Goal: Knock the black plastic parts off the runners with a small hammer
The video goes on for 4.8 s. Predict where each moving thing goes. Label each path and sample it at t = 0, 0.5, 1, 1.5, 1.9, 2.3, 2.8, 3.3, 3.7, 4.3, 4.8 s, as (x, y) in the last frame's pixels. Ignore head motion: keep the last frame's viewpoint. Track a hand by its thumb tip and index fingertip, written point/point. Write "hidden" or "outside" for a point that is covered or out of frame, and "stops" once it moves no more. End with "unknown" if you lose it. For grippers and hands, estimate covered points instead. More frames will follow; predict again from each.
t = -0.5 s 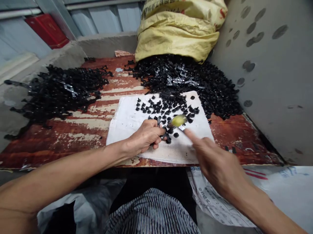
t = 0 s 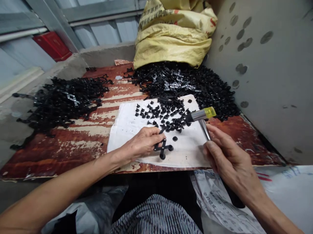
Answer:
small hammer with yellow and black head: (207, 137) (208, 139) (208, 139) (207, 139) (215, 144) (190, 139) (201, 153) (197, 154) (203, 147) stops
black plastic cross-linked runner: (162, 145) (169, 152) (170, 152) (167, 149) (165, 149) (164, 149) (173, 167) (168, 152) (161, 143) (162, 140) (162, 139)
left hand: (166, 136)/(160, 142) (175, 142)/(167, 151) (176, 142)/(169, 151) (173, 142)/(163, 147) (172, 143)/(164, 147) (172, 144)/(163, 146) (180, 163)/(170, 168) (169, 146)/(163, 157) (167, 138)/(162, 144) (168, 135)/(164, 140) (169, 135)/(163, 140)
right hand: (207, 143)/(203, 126) (207, 140)/(202, 127) (207, 140)/(201, 127) (207, 141)/(201, 127) (213, 153)/(209, 128) (207, 158)/(194, 136) (186, 154)/(185, 150) (183, 150)/(182, 153) (195, 146)/(193, 148) stops

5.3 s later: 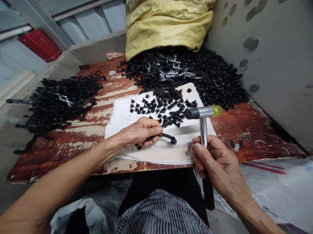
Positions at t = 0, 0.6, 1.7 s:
small hammer with yellow and black head: (204, 142) (197, 139) (177, 125)
right hand: (194, 142)/(193, 143) (193, 140)/(185, 140) (194, 141)/(175, 121)

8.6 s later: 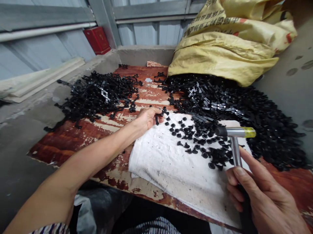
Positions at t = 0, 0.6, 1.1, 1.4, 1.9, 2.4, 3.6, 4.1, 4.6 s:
small hammer with yellow and black head: (237, 164) (236, 163) (236, 164) (221, 153) (180, 116) (178, 118) (210, 168) stops
black plastic cross-linked runner: (159, 116) (160, 117) (160, 118) (160, 118) (159, 118) (159, 118) (158, 129) stops
left hand: (161, 112)/(161, 109) (163, 113)/(164, 110) (164, 113)/(164, 111) (164, 114)/(162, 112) (163, 114)/(162, 111) (163, 114)/(163, 110) (161, 123)/(161, 128) stops
right hand: (231, 167)/(234, 146) (229, 167)/(233, 146) (228, 164)/(232, 146) (218, 156)/(212, 136) (192, 129)/(181, 112) (188, 130)/(178, 115) (209, 169)/(205, 152) stops

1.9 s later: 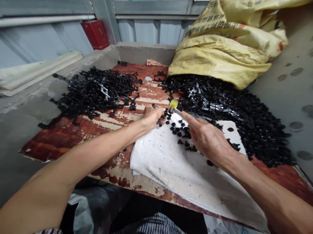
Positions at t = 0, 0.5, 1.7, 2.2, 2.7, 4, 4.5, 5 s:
small hammer with yellow and black head: (182, 115) (180, 118) (211, 166) (211, 166) (210, 165) (184, 123) (190, 120) (183, 121)
black plastic cross-linked runner: (161, 117) (160, 117) (160, 127) stops
left hand: (165, 113)/(164, 110) (165, 113)/(165, 109) (163, 122)/(163, 126) (164, 121)/(164, 126) (164, 121)/(163, 126) (164, 121)/(162, 125) (162, 123)/(160, 127) (161, 123)/(159, 128)
right hand: (194, 128)/(183, 111) (191, 129)/(180, 114) (210, 166)/(206, 150) (210, 165)/(207, 150) (211, 166)/(207, 151) (195, 139)/(184, 121) (197, 136)/(187, 116) unknown

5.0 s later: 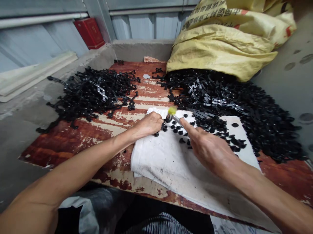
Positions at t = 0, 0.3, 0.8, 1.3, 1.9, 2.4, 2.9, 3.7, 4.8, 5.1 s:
small hammer with yellow and black head: (184, 119) (180, 120) (206, 138) (200, 149) (216, 164) (215, 164) (215, 164) (214, 165) (201, 122) (206, 122)
black plastic cross-linked runner: (161, 127) (162, 126) (176, 137) (166, 137) (170, 133) (170, 133) (170, 133) (171, 134) (170, 135) (169, 135)
left hand: (160, 122)/(159, 127) (160, 121)/(158, 127) (163, 125)/(159, 134) (167, 131)/(167, 135) (169, 126)/(168, 131) (170, 126)/(168, 131) (169, 126)/(168, 131) (169, 127)/(168, 132) (169, 128)/(167, 133) (168, 128)/(165, 134)

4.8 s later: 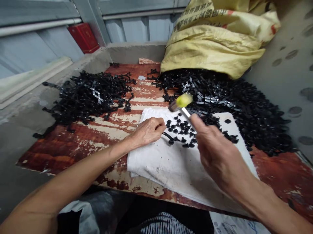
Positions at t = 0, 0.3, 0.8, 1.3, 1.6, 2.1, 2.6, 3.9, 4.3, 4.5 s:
small hammer with yellow and black head: (191, 120) (196, 119) (207, 130) (261, 151) (262, 151) (264, 155) (262, 156) (260, 155) (259, 155) (244, 158)
black plastic cross-linked runner: hidden hidden hidden hidden (186, 96) (165, 110) (160, 119) (162, 118) stops
left hand: (163, 127)/(161, 132) (163, 127)/(159, 133) (155, 120)/(151, 127) (174, 102)/(176, 103) (181, 101)/(185, 100) (172, 108)/(171, 105) (165, 119)/(165, 118) stops
right hand: (201, 140)/(186, 118) (198, 136)/(185, 115) (208, 138)/(198, 120) (254, 152)/(243, 145) (256, 151)/(242, 144) (256, 157)/(247, 148) (248, 156)/(247, 148) (247, 155)/(248, 148) (245, 155)/(246, 148) (228, 159)/(229, 144)

